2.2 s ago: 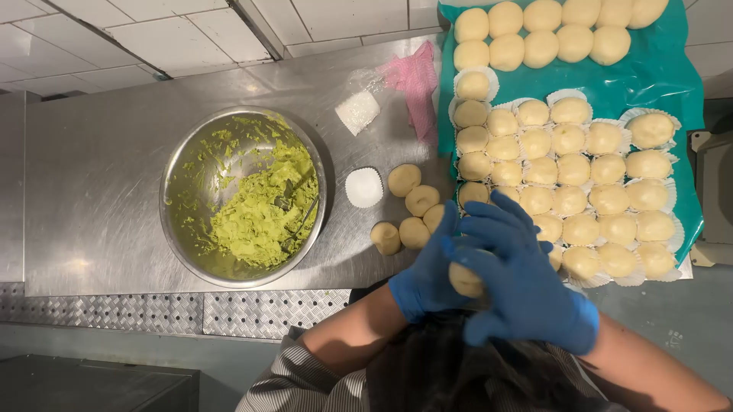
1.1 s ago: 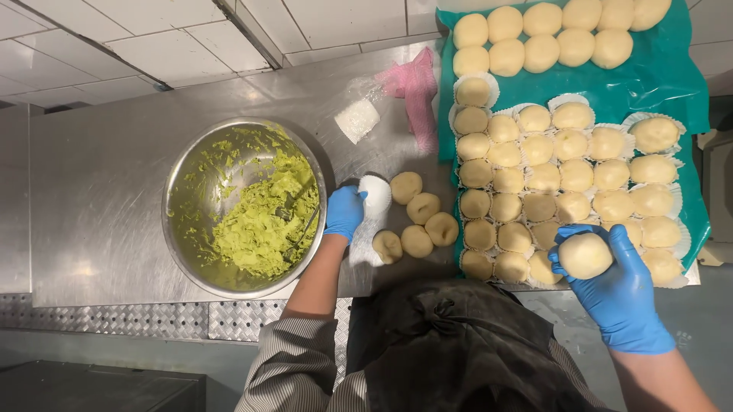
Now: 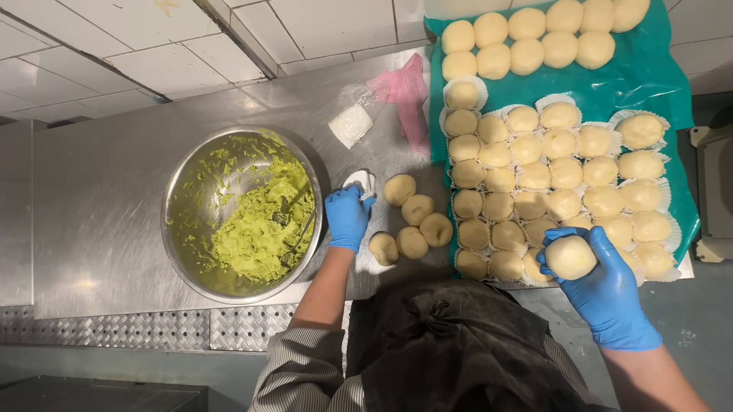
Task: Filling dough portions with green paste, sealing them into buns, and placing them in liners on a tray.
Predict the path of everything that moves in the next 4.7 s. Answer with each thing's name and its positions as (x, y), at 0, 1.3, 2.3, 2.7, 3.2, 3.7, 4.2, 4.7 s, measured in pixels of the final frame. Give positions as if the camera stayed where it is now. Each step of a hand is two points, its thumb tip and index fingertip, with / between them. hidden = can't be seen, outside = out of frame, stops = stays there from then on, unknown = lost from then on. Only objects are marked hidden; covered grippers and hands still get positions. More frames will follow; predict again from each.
round dough bun: (570, 256) (563, 255) (471, 221) (475, 223) (560, 140) (596, 99) (599, 105) (599, 105)
white paper liner: hidden (339, 196) (453, 226) (469, 210) (552, 142) (590, 95) (598, 104) (598, 104)
small stack of white paper liners: (360, 184) (373, 163) stops
left hand: (371, 201)/(361, 193) (381, 178)/(368, 154) (454, 219)/(460, 196) (465, 226)/(467, 210) (476, 205)/(467, 172) (419, 192)/(420, 179) stops
right hand: (600, 229)/(562, 230) (547, 257)/(554, 236) (490, 212)/(480, 197) (481, 212)/(478, 196) (575, 135)/(581, 117) (615, 85)/(617, 70) (645, 132)/(645, 116) (630, 111)/(642, 76)

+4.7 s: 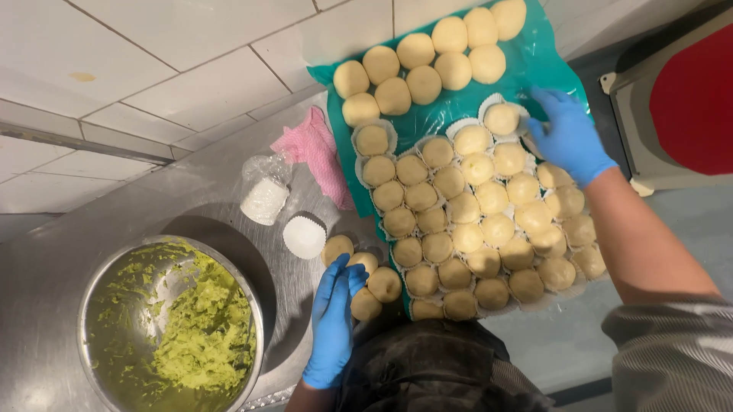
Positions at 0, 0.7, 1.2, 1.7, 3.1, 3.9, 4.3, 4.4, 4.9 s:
pale dough portion: (487, 63) (487, 63) (487, 63) (485, 64) (394, 352) (407, 390) (408, 388) (402, 372) (411, 383)
left hand: (345, 278)/(349, 257) (438, 252)/(419, 213) (440, 238)/(419, 198) (357, 293)/(335, 267) (374, 379)/(371, 359) (393, 408)/(388, 383) (383, 404)/(382, 381) outside/(366, 374) (387, 405)/(376, 384)
right hand: (530, 125)/(531, 89) (480, 116)/(481, 107) (472, 96)/(473, 79) (480, 61)/(493, 53) (400, 361)/(384, 335) (389, 407)/(388, 344) (400, 409)/(391, 354) (409, 363)/(403, 351) (407, 374)/(407, 380)

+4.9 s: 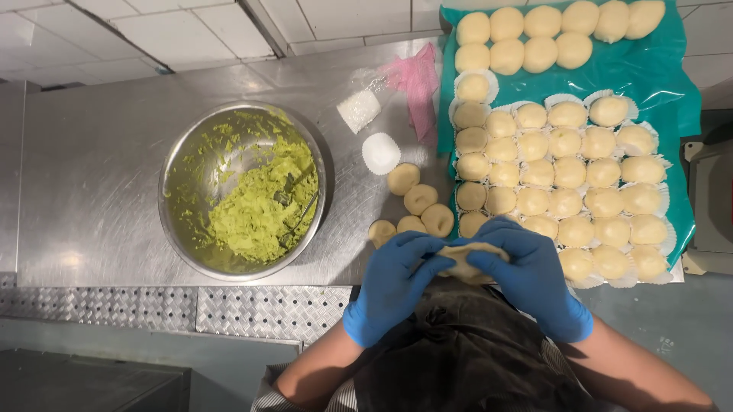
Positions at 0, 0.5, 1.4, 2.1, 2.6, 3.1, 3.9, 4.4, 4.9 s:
pale dough portion: (470, 257) (410, 263) (215, 281) (239, 280) (252, 282) (226, 281) (204, 249) (215, 252) (250, 258)
metal spoon: (294, 184) (294, 184) (269, 200) (255, 173) (293, 165) (307, 180) stops
dollop of green paste: hidden hidden hidden hidden hidden hidden (219, 232) (232, 250) (267, 253)
left hand: (450, 257)/(444, 240) (401, 265)/(399, 250) (184, 283)/(212, 268) (206, 282)/(241, 264) (220, 283)/(254, 264) (200, 281)/(229, 264) (179, 241)/(217, 226) (215, 250)/(234, 236) (260, 263)/(277, 238)
right hand: (468, 249)/(467, 253) (402, 283)/(404, 229) (263, 194)/(274, 205) (233, 171)/(248, 185) (282, 143)/(283, 165) (288, 156)/(279, 128) (224, 236)/(227, 226) (216, 265)/(208, 227) (298, 268)/(289, 260)

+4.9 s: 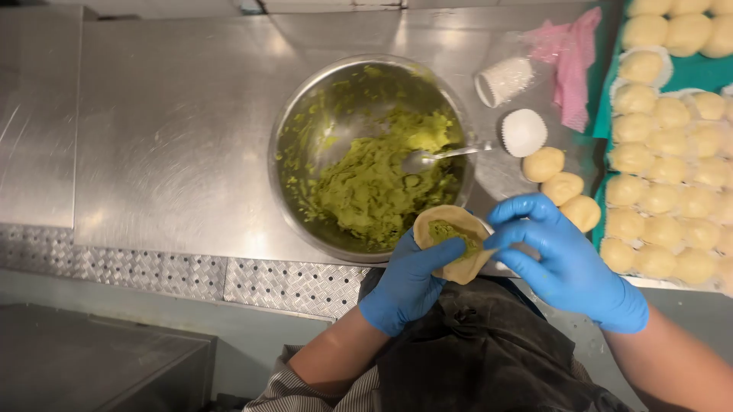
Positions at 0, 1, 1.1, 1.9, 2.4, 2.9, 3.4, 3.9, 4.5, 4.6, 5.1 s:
pale dough portion: (454, 243) (691, 263) (689, 256) (686, 242) (700, 267) (689, 237) (714, 252) (702, 258) (688, 234) (687, 244) (714, 249)
dollop of green paste: (454, 237) (688, 252) (685, 244) (693, 240) (695, 280) (691, 241) (711, 252) (700, 241) (688, 228) (693, 230) (717, 242)
left hand: (452, 247)/(460, 219) (719, 268)/(720, 235) (723, 263)/(719, 230) outside/(732, 198) (729, 267)/outside (701, 236)/(709, 201) (719, 250)/outside (709, 252)/(719, 229) (706, 241)/(714, 202) (712, 236)/(712, 209) outside
right hand: (502, 258)/(491, 247) (714, 266)/(698, 210) (714, 257)/(701, 209) (705, 223)/(700, 220) (713, 283)/(684, 227) (729, 247)/(723, 227) outside (723, 277)/outside (711, 241)/(715, 232) (717, 262)/(720, 259) (725, 248)/(729, 249)

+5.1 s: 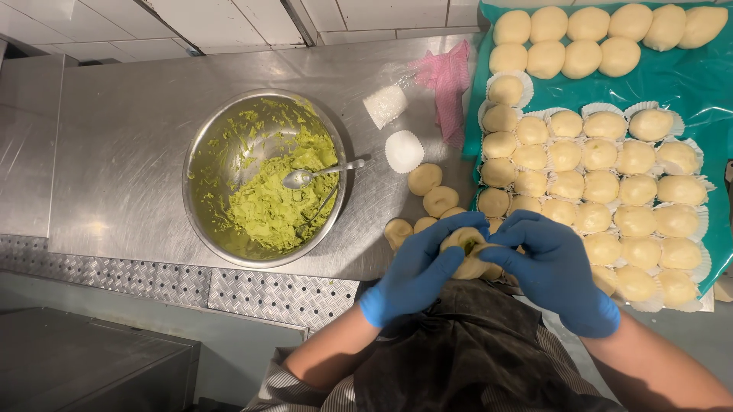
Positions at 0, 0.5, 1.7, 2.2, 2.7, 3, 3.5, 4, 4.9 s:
small stack of white paper liners: (403, 151) (403, 151) (403, 151) (403, 151) (403, 151) (403, 151) (403, 151) (409, 153) (452, 201)
pale dough portion: (466, 252) (460, 273) (451, 271) (450, 262) (455, 261) (459, 265) (425, 239) (543, 234) hidden
left hand: (467, 249)/(478, 210) (442, 258)/(486, 262) (412, 197)/(506, 211) (435, 180)/(499, 201) (425, 198)/(504, 217) (417, 206)/(502, 217) (399, 195)/(483, 185) (409, 154)/(391, 124) (454, 194)/(426, 195)
right hand: (486, 252)/(490, 253) (468, 296)/(483, 287) (450, 267)/(476, 264) (450, 268)/(473, 262) (463, 260)/(477, 256) (458, 272)/(483, 265) (422, 304)/(421, 244) (579, 211)/(545, 209) (474, 185)/(478, 181)

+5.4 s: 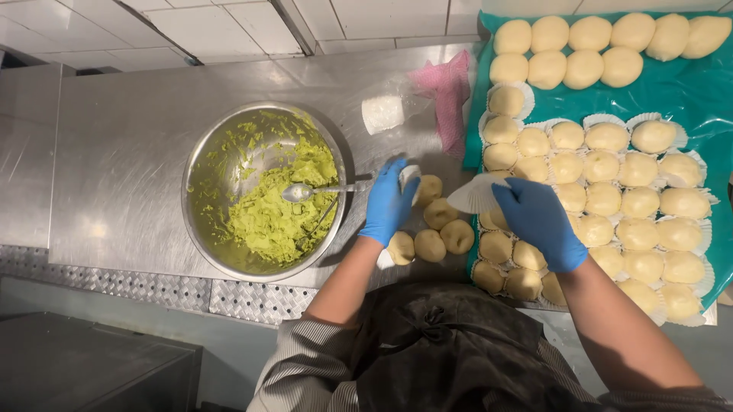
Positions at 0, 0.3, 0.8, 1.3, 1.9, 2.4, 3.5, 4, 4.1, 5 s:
small stack of white paper liners: (409, 179) (367, 176) stops
pale dough portion: hidden hidden (499, 216) (490, 211) outside (692, 129) (686, 130) stops
pale dough portion: (621, 66) (621, 66) (621, 66) (621, 66) (621, 66) (621, 66) (621, 66) (620, 71) (638, 79) (476, 231)
white paper liner: (476, 193) (480, 211) (478, 224) (493, 201) outside (695, 126) stops
left hand: (422, 176)/(409, 157) (495, 223)/(493, 176) (468, 206)/(485, 197) (477, 198)/(474, 190) (637, 166)/(653, 144) (625, 166)/(634, 154) (582, 134)/(581, 103) (479, 188)/(479, 167) (473, 192)/(476, 171) (464, 242)/(448, 208)
right hand: (495, 192)/(499, 186) (495, 208)/(491, 209) (511, 211)/(506, 188) (526, 210)/(540, 176) outside (705, 120)/(721, 114) (609, 82)/(649, 53) (620, 68)/(635, 68) (648, 75)/(664, 72) (491, 230)/(491, 212)

